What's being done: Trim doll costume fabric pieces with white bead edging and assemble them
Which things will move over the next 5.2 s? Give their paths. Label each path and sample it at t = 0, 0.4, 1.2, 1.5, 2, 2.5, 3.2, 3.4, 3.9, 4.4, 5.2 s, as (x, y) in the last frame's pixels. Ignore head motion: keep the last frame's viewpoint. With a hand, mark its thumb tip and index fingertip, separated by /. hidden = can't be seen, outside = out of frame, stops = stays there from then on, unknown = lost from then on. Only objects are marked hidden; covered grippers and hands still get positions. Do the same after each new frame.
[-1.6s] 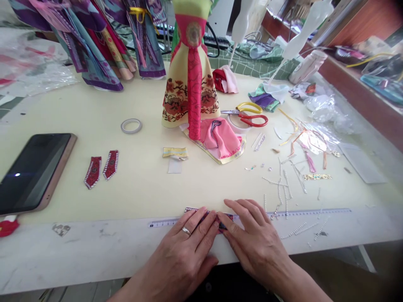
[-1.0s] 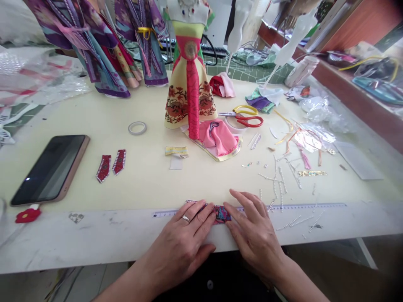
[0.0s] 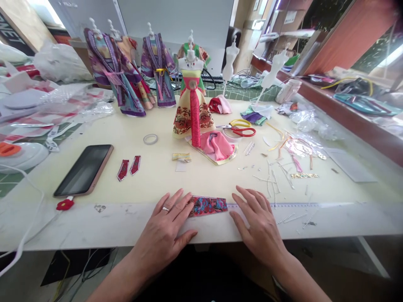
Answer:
white bead strand: hidden hidden hidden hidden hidden hidden hidden hidden hidden (294, 174) (241, 252)
left hand: (195, 229)/(197, 203) (213, 242)/(214, 208) (217, 230)/(222, 204) (216, 229)/(221, 203) (215, 228)/(220, 203) (215, 226)/(220, 203) (214, 227)/(219, 206) (213, 228)/(219, 207) (214, 228)/(219, 206) (213, 229)/(218, 208) (240, 272)/(247, 260)
right hand: (235, 212)/(230, 197) (227, 222)/(221, 203) (292, 215)/(282, 205) (308, 202)/(301, 195) (300, 178)/(291, 177) (302, 185)/(298, 185) (306, 183)/(300, 190) (304, 183)/(300, 187) (291, 182)/(295, 186) (292, 171)/(294, 176) (255, 259)/(260, 268)

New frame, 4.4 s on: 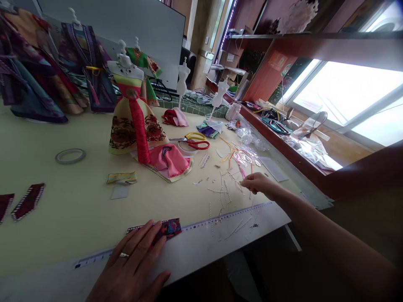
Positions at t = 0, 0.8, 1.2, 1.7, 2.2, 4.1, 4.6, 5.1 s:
white bead strand: (240, 183) (189, 297) outside outside (177, 301) hidden outside outside
left hand: (161, 270)/(167, 240) outside outside outside (156, 290)/(160, 290) unknown
right hand: (238, 181)/(240, 185) (204, 301)/outside outside outside outside outside outside outside

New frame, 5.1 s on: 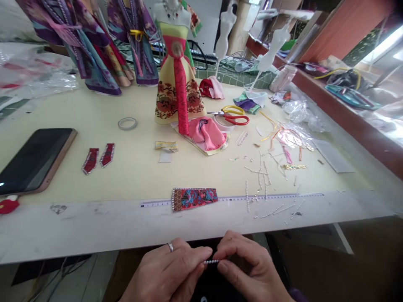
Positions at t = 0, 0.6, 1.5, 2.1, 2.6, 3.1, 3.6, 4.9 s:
white bead strand: (211, 262) (196, 241) (184, 217) (180, 219) (181, 214) (183, 213) (184, 218) (181, 217)
left hand: (197, 264)/(210, 254) (180, 245)/(190, 234) (159, 231)/(163, 232) (160, 233)/(163, 233) (162, 222)/(167, 213) (161, 225)/(166, 219) (158, 232)/(163, 226) (158, 237)/(164, 230)
right hand: (220, 263)/(214, 267) (209, 240)/(210, 248) (190, 217)/(192, 228) (185, 218)/(188, 230) (187, 210)/(190, 221) (189, 210)/(193, 221) (189, 216)/(196, 228) (185, 216)/(191, 224)

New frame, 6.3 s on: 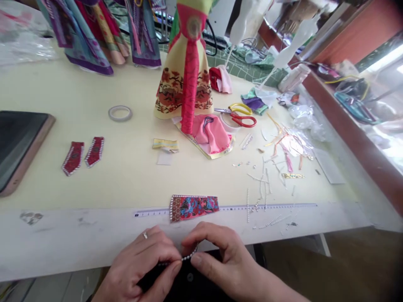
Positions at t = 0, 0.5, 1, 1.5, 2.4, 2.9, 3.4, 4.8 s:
white bead strand: (188, 257) (185, 249) (184, 248) (184, 243) (179, 231) (178, 229) (178, 228) (179, 225)
left hand: (174, 259)/(177, 272) (177, 251)/(179, 261) (176, 250)/(181, 260) (160, 250)/(170, 238) (158, 254)/(161, 253) (158, 253)/(161, 252) (158, 252)/(163, 249) (160, 253)/(162, 248)
right hand: (193, 256)/(183, 251) (198, 250)/(189, 247) (194, 248)/(191, 255) (193, 245)/(194, 258) (185, 232)/(187, 239) (184, 232)/(187, 239) (184, 231)/(187, 237) (184, 228)/(187, 235)

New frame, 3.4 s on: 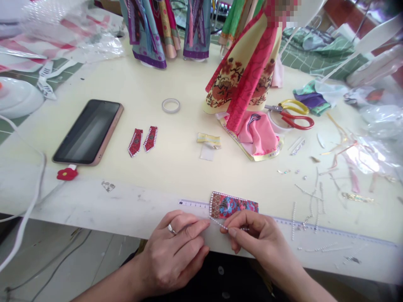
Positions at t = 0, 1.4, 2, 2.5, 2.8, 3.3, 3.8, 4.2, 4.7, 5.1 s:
white bead strand: (221, 226) (221, 222) (221, 222) (223, 223) (223, 222) (224, 219) stops
left hand: (202, 243)/(206, 242) (202, 244)/(204, 240) (203, 243)/(205, 240) (204, 243)/(211, 232) stops
right hand: (228, 231)/(230, 237) (228, 227)/(230, 235) (229, 227)/(230, 235) (228, 227)/(230, 236) (233, 227)/(229, 233) (244, 230)/(230, 223) (240, 232)/(231, 226) (240, 236)/(231, 218) (243, 225)/(238, 233) (245, 221)/(239, 224)

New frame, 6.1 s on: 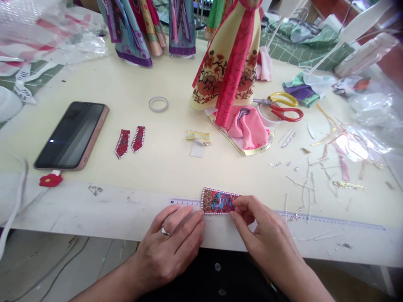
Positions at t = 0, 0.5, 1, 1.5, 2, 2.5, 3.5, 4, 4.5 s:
white bead strand: (218, 213) (218, 214) (217, 214) (217, 213) (217, 214) (218, 214) (215, 216) (213, 217) (209, 216)
red and blue patterned fabric panel: (224, 202) (224, 202) (224, 203) (222, 202) (222, 203) (223, 203) (219, 204) (218, 203) (213, 202)
right hand: (236, 213)/(235, 212) (237, 215)/(235, 214) (236, 215)/(232, 216) (235, 215)/(231, 217) (235, 213)/(230, 216) (236, 214)/(233, 217) (231, 219)/(227, 223) (227, 219)/(223, 223) (218, 218)/(213, 220)

